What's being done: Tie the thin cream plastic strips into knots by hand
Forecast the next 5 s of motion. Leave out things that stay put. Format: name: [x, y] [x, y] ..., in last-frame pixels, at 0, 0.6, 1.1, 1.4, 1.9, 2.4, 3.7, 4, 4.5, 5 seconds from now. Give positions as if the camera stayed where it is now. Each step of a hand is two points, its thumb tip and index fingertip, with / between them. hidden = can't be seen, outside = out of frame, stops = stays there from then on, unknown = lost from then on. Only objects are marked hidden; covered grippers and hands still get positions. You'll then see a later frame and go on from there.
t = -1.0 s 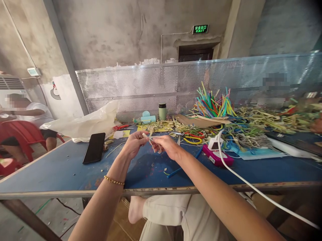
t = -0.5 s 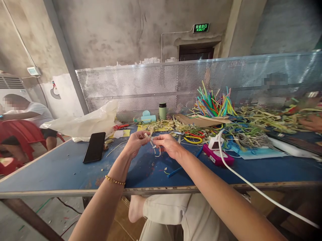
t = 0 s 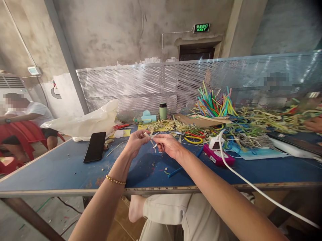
left hand: [153, 138]/[151, 134] [154, 138]/[150, 136] [149, 136]/[147, 133] [149, 137]/[147, 134] [155, 141]/[152, 139] [156, 148]/[155, 139] [153, 149]/[154, 138] [154, 150]/[155, 139] [155, 145]/[156, 137] [152, 143]/[150, 135]
right hand: [152, 139]/[155, 140] [152, 141]/[153, 141] [148, 143]/[151, 145] [149, 142]/[146, 142] [151, 142]/[149, 138] [155, 138]/[157, 140] [154, 136]/[154, 138] [148, 139]/[152, 142] [151, 139]/[155, 142] [151, 143]/[154, 137]

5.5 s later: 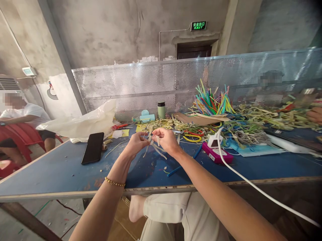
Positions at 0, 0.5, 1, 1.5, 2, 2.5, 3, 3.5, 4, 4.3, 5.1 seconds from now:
right hand: [151, 137]/[152, 135] [151, 139]/[152, 136] [153, 138]/[153, 135] [157, 130]/[156, 131] [152, 143]/[153, 144] [154, 137]/[155, 141] [152, 143]/[155, 143] [153, 142]/[155, 142] [158, 135]/[156, 135] [155, 132]/[153, 134] [155, 137]/[155, 140]

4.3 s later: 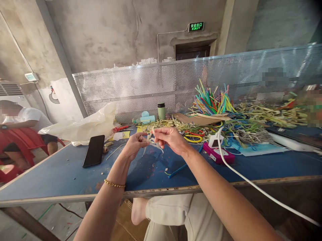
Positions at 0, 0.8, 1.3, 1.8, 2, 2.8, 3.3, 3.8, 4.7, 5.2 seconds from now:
thin cream plastic strips: [150, 139] [150, 138] [151, 139] [151, 142] [153, 144] [153, 141] [152, 139] [152, 143] [155, 146] [155, 144]
left hand: [152, 142]/[149, 134] [153, 141]/[150, 135] [154, 144]/[151, 135] [157, 149]/[155, 139] [157, 150]/[152, 143] [158, 146]/[155, 144] [157, 143]/[152, 143] [159, 151]/[155, 145] [159, 154]/[156, 150] [158, 148]/[157, 147]
right hand: [154, 133]/[153, 136] [155, 139]/[155, 142] [153, 139]/[155, 143] [150, 141]/[151, 143] [151, 138]/[150, 139] [161, 126]/[160, 129] [156, 138]/[154, 139] [154, 142]/[153, 144] [154, 139]/[152, 141] [153, 137]/[152, 140]

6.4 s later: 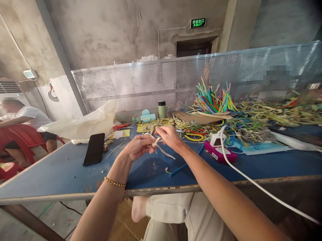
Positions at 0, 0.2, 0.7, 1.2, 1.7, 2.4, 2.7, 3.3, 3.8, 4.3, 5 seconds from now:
thin cream plastic strips: [155, 143] [153, 139] [154, 139] [155, 138] [150, 132] [148, 135] [147, 134] [151, 133] [154, 135] [153, 136] [154, 140]
left hand: [157, 140]/[155, 143] [155, 137]/[153, 140] [157, 138]/[155, 141] [159, 143]/[158, 143] [151, 133]/[148, 135] [149, 130]/[146, 133] [147, 130]/[145, 132] [152, 133]/[150, 136] [156, 137]/[155, 140] [154, 136]/[153, 138] [157, 140]/[155, 142]
right hand: [155, 128]/[155, 136] [155, 129]/[156, 137] [154, 136]/[157, 138] [155, 135]/[157, 137] [156, 130]/[157, 136] [154, 142]/[154, 146] [154, 145]/[154, 148] [154, 129]/[155, 137] [154, 130]/[157, 133] [153, 138]/[155, 140] [155, 143]/[157, 145]

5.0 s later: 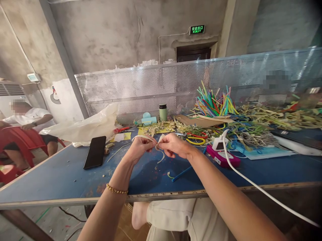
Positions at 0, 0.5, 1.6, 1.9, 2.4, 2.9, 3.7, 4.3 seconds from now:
left hand: [159, 144]/[157, 146] [156, 139]/[154, 142] [154, 139]/[149, 143] [157, 140]/[154, 144] [156, 140]/[154, 144] [158, 140]/[156, 143] [162, 148]/[154, 152] [161, 148]/[158, 149]
right hand: [157, 147]/[159, 148] [155, 143]/[156, 143] [154, 141]/[156, 143] [155, 137]/[158, 140] [154, 136]/[159, 142] [155, 137]/[159, 140] [154, 143]/[154, 145] [154, 139]/[155, 141]

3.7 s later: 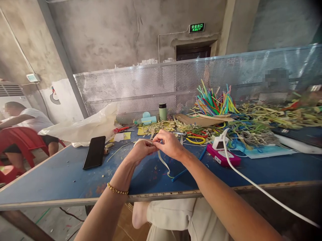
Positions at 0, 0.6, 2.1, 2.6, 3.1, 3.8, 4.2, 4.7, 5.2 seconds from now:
thin cream plastic strips: [154, 143] [154, 142] [154, 143] [155, 142] [151, 136] [153, 137] [153, 136] [154, 138] [155, 139]
left hand: [161, 148]/[154, 152] [161, 148]/[158, 149] [159, 143]/[157, 145] [159, 143]/[158, 146] [154, 138]/[152, 137] [155, 136]/[154, 141] [154, 135]/[153, 139] [158, 139]/[156, 142] [157, 139]/[155, 143]
right hand: [154, 143]/[154, 144] [154, 139]/[155, 141] [157, 141]/[159, 145] [158, 139]/[160, 143] [155, 138]/[157, 143] [151, 138]/[155, 144] [157, 131]/[159, 139] [156, 138]/[158, 140] [157, 139]/[159, 141]

